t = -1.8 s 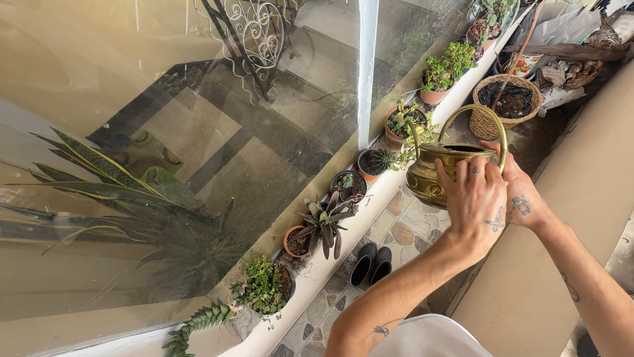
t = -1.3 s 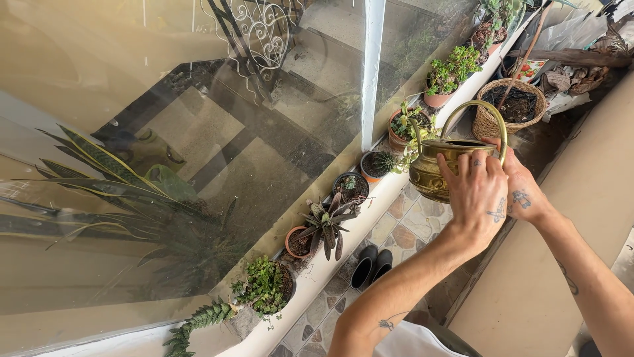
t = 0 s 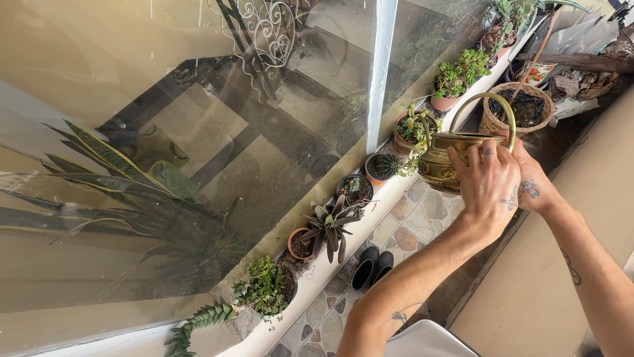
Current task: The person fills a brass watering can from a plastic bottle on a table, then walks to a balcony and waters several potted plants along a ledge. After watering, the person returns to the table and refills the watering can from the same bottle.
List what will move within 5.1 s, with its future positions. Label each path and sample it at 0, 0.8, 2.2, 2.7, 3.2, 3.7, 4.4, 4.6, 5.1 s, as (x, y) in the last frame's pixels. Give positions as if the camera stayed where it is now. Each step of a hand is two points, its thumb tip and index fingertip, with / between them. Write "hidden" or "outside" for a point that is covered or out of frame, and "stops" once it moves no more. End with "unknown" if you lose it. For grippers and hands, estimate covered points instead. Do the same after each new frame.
brass watering can: (451, 164) (441, 160) outside hidden hidden hidden hidden hidden outside
left hand: (497, 160)/(499, 164) (502, 158)/(497, 146) (354, 291)/(349, 306) outside outside outside outside outside outside
right hand: (489, 186)/(491, 138) (495, 182)/(492, 132) (391, 288)/(382, 245) outside outside outside outside outside outside

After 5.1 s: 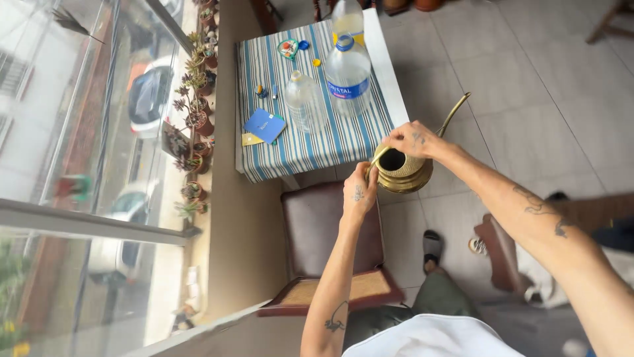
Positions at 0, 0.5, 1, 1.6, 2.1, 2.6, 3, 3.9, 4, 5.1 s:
brass watering can: (401, 167) (384, 112) (390, 105) (398, 56) (382, 42) (351, 39) (347, 36) (345, 45) stops
plastic bottle with yellow label: (348, 22) (348, 22) (348, 22) (355, 17) outside outside outside (418, 4) (412, 14) (389, 53)
left hand: (376, 166)/(372, 165) (384, 94)/(380, 112) (387, 89)/(386, 105) (398, 39)/(396, 55) (380, 24)/(388, 37) (345, 23)/(356, 31) (350, 20)/(344, 29) (421, 38)/(416, 33) (424, 48)/(418, 43) (416, 40)/(430, 58)
right hand: (383, 139)/(390, 147) (378, 82)/(386, 88) (353, 11)/outside outside outside outside outside outside outside (356, 19)/(357, 38)

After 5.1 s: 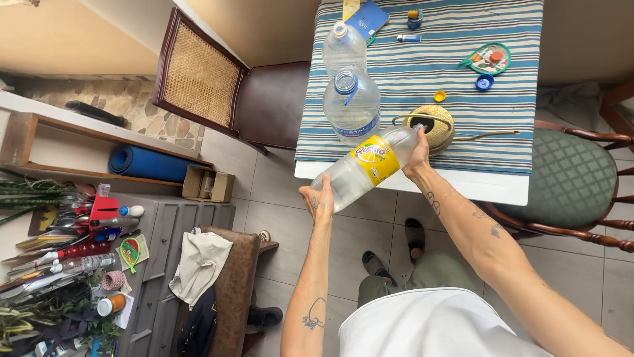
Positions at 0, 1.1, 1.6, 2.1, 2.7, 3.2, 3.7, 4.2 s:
plastic bottle with yellow label: (369, 166) (365, 150) stops
left hand: (328, 175)/(313, 189) (328, 148)/(310, 160) (333, 147)/(314, 158) (335, 151)/(315, 161) (336, 149)/(315, 159) (339, 148)/(317, 157) (339, 150)/(318, 158) (336, 156)/(315, 164)

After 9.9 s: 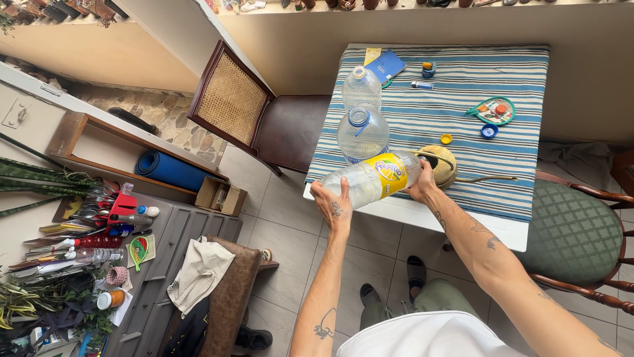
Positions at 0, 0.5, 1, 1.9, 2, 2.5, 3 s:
plastic bottle with yellow label: (376, 178) (377, 176) (385, 172) (386, 174) (386, 174) (389, 174) (379, 199)
left hand: (344, 178)/(322, 182) (349, 174)/(326, 176) (374, 178)/(349, 171) (376, 202)/(372, 184) (375, 201)/(376, 183) (378, 201)/(393, 194) (363, 234)/(373, 227)

